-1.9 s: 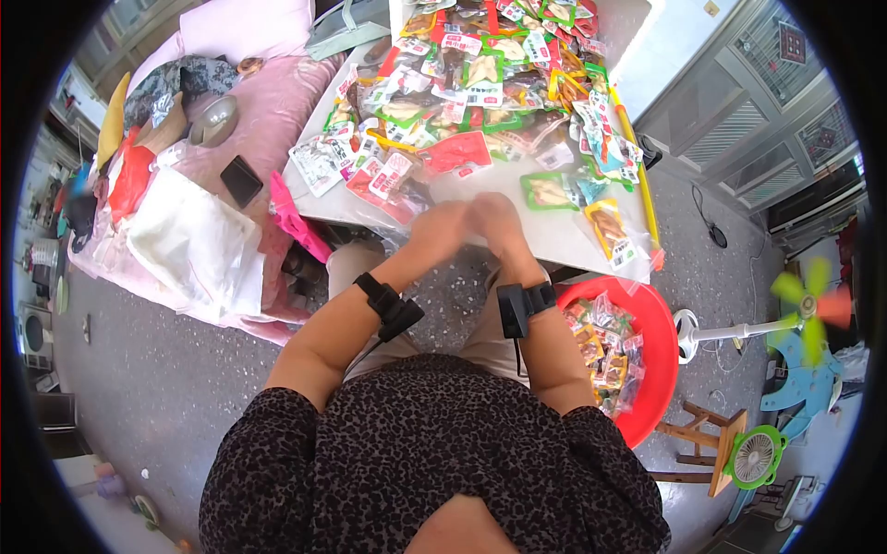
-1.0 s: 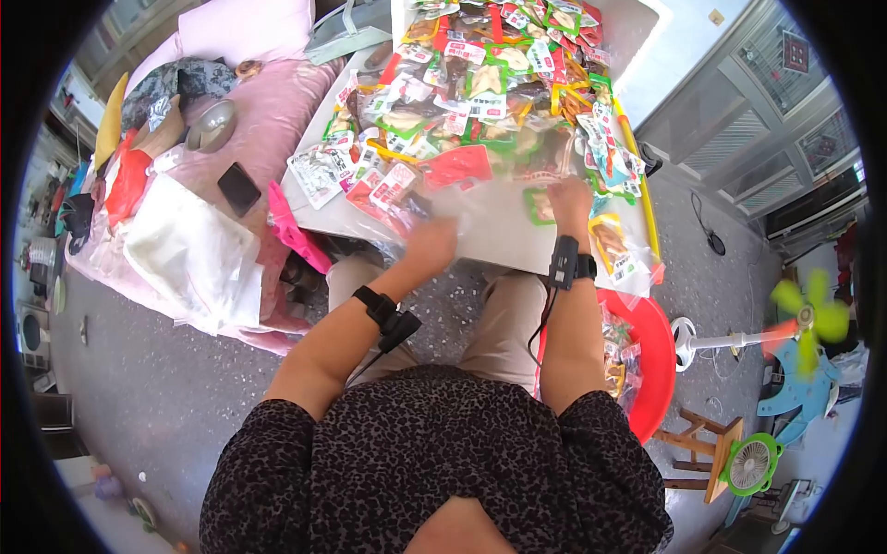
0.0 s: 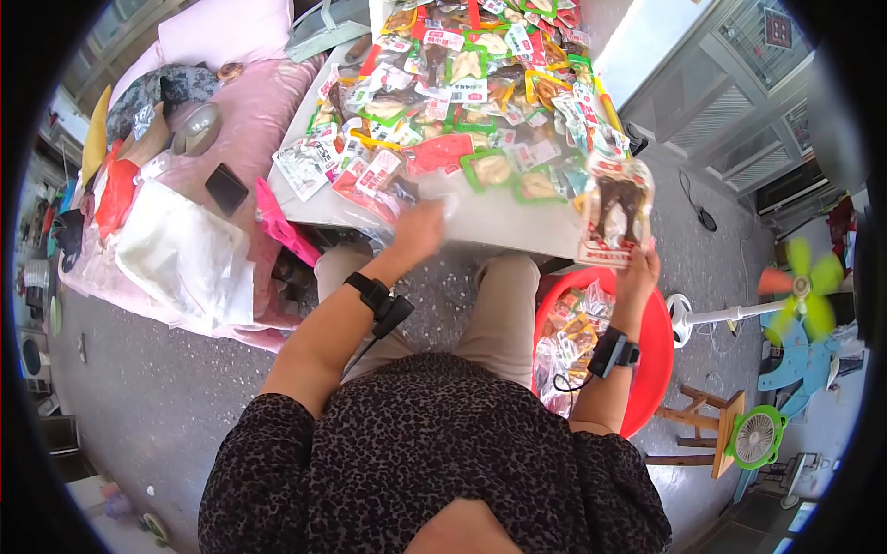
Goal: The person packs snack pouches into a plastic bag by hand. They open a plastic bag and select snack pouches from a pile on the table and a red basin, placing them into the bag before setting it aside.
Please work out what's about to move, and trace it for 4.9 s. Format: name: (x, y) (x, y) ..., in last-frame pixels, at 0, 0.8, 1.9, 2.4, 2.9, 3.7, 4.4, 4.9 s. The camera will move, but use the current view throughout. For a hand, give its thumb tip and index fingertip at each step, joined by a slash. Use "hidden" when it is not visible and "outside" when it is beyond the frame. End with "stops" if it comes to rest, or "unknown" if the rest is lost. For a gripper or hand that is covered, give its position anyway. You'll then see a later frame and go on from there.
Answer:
large red-and-white meat pouch: (615, 211) (580, 393) hidden hidden hidden hidden hidden hidden
clear pouch of dark meat: hidden hidden hidden hidden hidden (530, 174) (479, 281) (485, 269)
left hand: (442, 215)/(442, 207) (441, 214)/(442, 204) (444, 211)/(441, 208) (436, 209)/(435, 207) (437, 210)/(436, 207) (439, 212)/(438, 204) (474, 276)/(483, 267) (467, 272)/(488, 250)
right hand: (637, 248)/(637, 244) (616, 388)/(612, 385) (490, 217)/(491, 209) (537, 147)/(539, 145) (541, 153)/(545, 150) (573, 174)/(566, 172) (503, 230)/(501, 229) (500, 265)/(469, 276)

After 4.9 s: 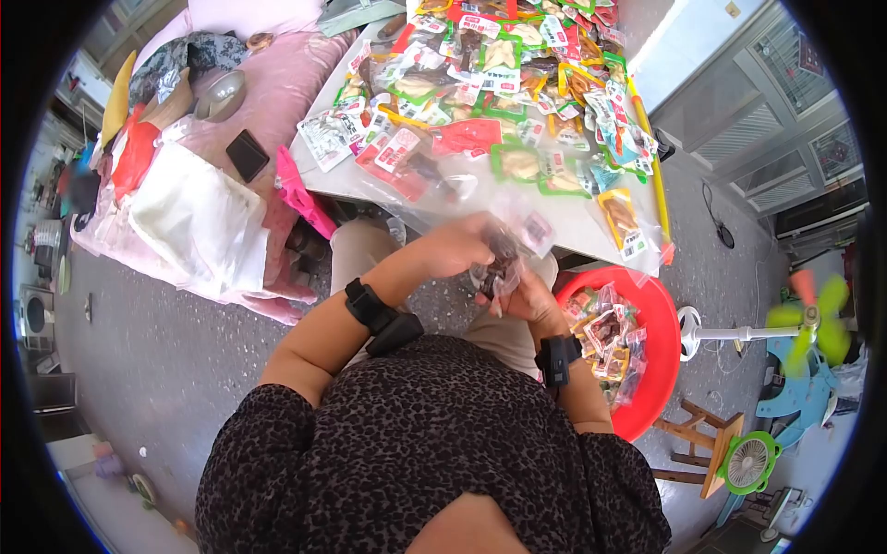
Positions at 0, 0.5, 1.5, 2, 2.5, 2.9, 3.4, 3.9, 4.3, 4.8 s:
clear plastic bag with dark snacks: (427, 173) (427, 173) (429, 176) (431, 182) (424, 171) (435, 179) (447, 184) (432, 171) stops
clear pouch of dark meat: (504, 255) (509, 266) (509, 232) (441, 184) (435, 169) (435, 175) (443, 173) (436, 171) stops
clear red-label pouch of dark meat: (470, 44) (470, 44) (470, 44) (470, 44) (470, 44) (470, 44) (470, 44) (507, 89) (538, 174) (527, 229)
left hand: (486, 256)/(509, 236) (496, 254)/(506, 232) (469, 207)/(462, 204) (475, 209)/(471, 205) (466, 206)/(462, 205) (458, 122)/(458, 120) (463, 77)/(463, 76) (506, 111)/(510, 106) (513, 226)/(515, 211) (468, 204)/(464, 201)
right hand: (520, 252)/(487, 260) (538, 270)/(519, 262) (535, 237)/(535, 238) (470, 201)/(466, 200) (465, 192)/(465, 188) (490, 179)/(485, 175) (494, 190)/(489, 187) (535, 168)/(526, 163) (558, 208)/(557, 198) (567, 252)/(566, 243)

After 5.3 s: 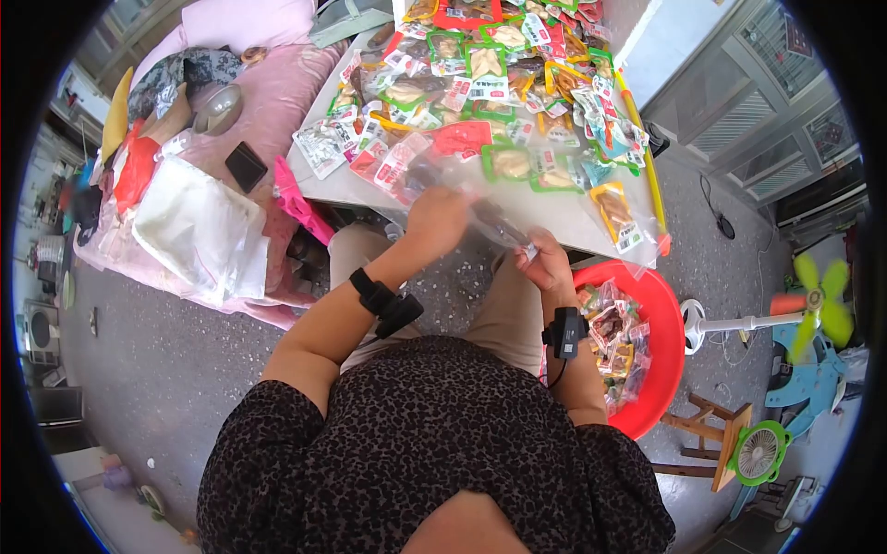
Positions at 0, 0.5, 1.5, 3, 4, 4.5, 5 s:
clear plastic bag with dark snacks: (427, 181) (424, 178) (425, 178) (489, 160) (496, 272) (509, 290) (587, 340)
clear red-label pouch of dark meat: (491, 219) (447, 190) (431, 179) (488, 160) hidden hidden (561, 308)
left hand: (466, 209)/(461, 209) (462, 221)/(458, 219) (448, 248)/(456, 221) (457, 157)/(462, 138) (470, 223)/(469, 217) (492, 270)/(492, 266) (476, 280)/(481, 269)
right hand: (534, 234)/(531, 228) (488, 215)/(484, 209) (476, 208)/(471, 212) (543, 143)/(542, 144) (494, 281)/(514, 224) (499, 291)/(504, 274) (597, 311)/(595, 308)

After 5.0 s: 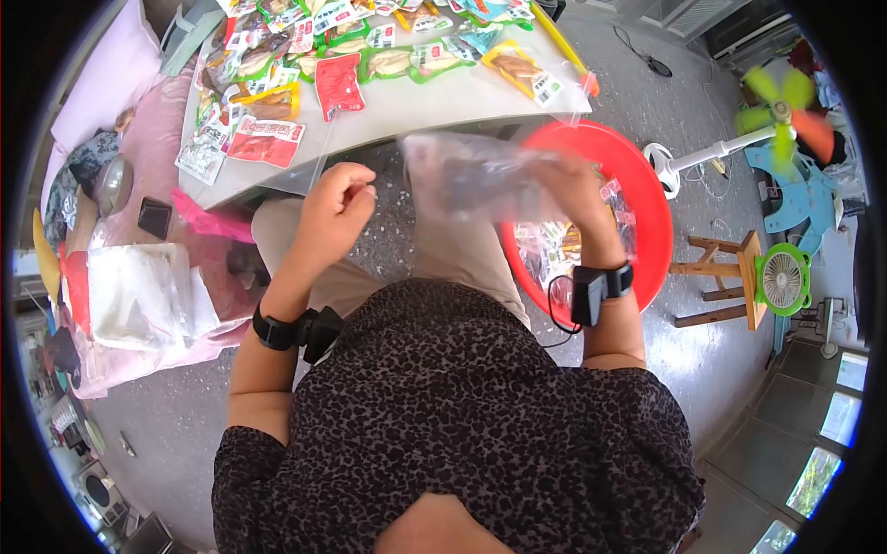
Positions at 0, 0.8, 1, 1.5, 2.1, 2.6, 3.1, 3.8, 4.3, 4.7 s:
clear plastic bag with dark snacks: (478, 177) (566, 267) (567, 274) (534, 258) (534, 258) hidden hidden hidden hidden hidden
red snack pouch: (340, 84) (340, 84) (340, 84) (340, 84) (340, 84) (340, 84) (340, 81) (353, 132) (374, 185) (399, 139)
left hand: (369, 192)/(369, 178) (343, 241)/(342, 236) (344, 242)/(343, 237) (343, 243)/(343, 238) (333, 247)/(335, 243) (270, 215)/(268, 209) (318, 164)/(311, 155) (315, 153)/(278, 124) (347, 180)/(342, 164) (323, 171)/(309, 166)
right hand: (530, 166)/(527, 165) (586, 262)/(590, 263) (600, 256)/(601, 256) (578, 245)/(578, 244) (529, 206)/(530, 201) (399, 117)/(397, 109) (349, 106)/(341, 94) (366, 111)/(361, 104) (373, 157)/(370, 158) (431, 127)/(426, 127)

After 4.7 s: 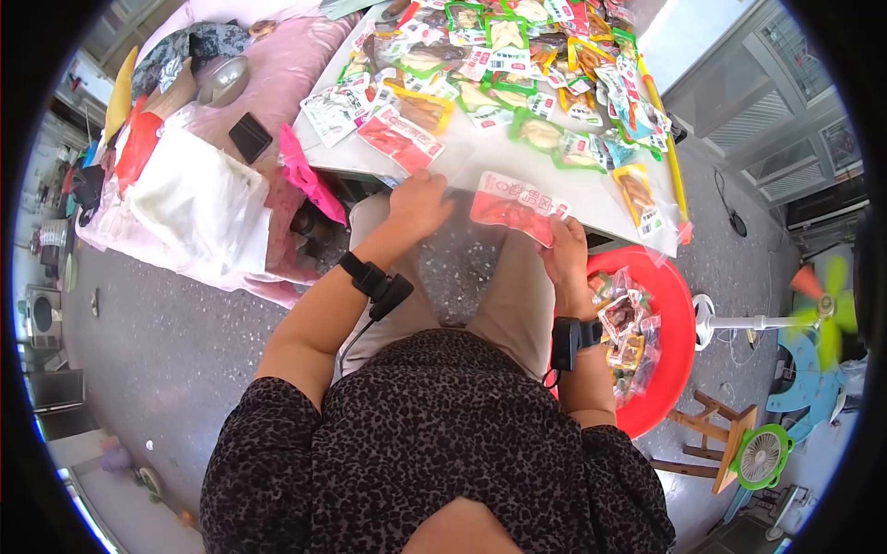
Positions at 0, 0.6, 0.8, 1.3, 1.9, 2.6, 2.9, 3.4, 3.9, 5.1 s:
red snack pouch: (518, 208) (510, 206) (511, 206) (506, 202) (508, 208) (496, 207) (493, 208) (494, 206) (479, 240) hidden
left hand: (447, 202)/(436, 190) (447, 185)/(438, 184) (446, 181)/(440, 180) (451, 178)/(443, 173) (444, 180)/(441, 181) (447, 183)/(445, 187) (446, 184)/(445, 187) (462, 184)/(454, 183) (451, 177)/(451, 184) (441, 171)/(438, 177)
right hand: (557, 216)/(553, 214) (546, 214)/(541, 214) (549, 213)/(544, 214) (545, 208)/(540, 208) (549, 216)/(544, 214) (534, 207)/(528, 209) (528, 213)/(524, 209) (526, 206)/(527, 210) (516, 217)/(508, 217) (456, 226)/(459, 223)

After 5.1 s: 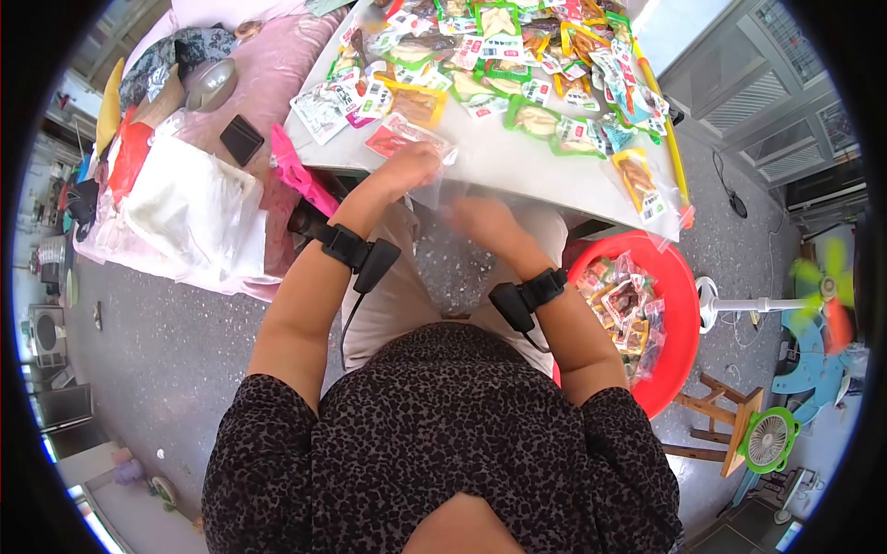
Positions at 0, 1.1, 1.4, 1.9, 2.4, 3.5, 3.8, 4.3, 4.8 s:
red snack pouch: hidden (491, 180) (436, 152) (431, 149) (455, 130) (471, 135) stops
red snack pouch: (406, 141) (403, 144) (410, 154) (412, 153) (446, 129) (465, 134) (466, 133) stops
clear plastic zip bag: (421, 159) (427, 157) (429, 157) (433, 152) (474, 138) (487, 144) stops
left hand: (437, 164)/(435, 170) (470, 169)/(460, 170) (495, 172)/(485, 175) (496, 159)/(494, 157) (514, 150)/(512, 151) (420, 87)/(415, 70) (415, 85)/(409, 62) (418, 86)/(422, 65) (459, 80)/(467, 68)
right hand: (455, 219)/(458, 216) (505, 179)/(498, 172) (465, 174)/(463, 176) (466, 167)/(464, 157) (527, 154)/(527, 147) (542, 158)/(542, 150) stops

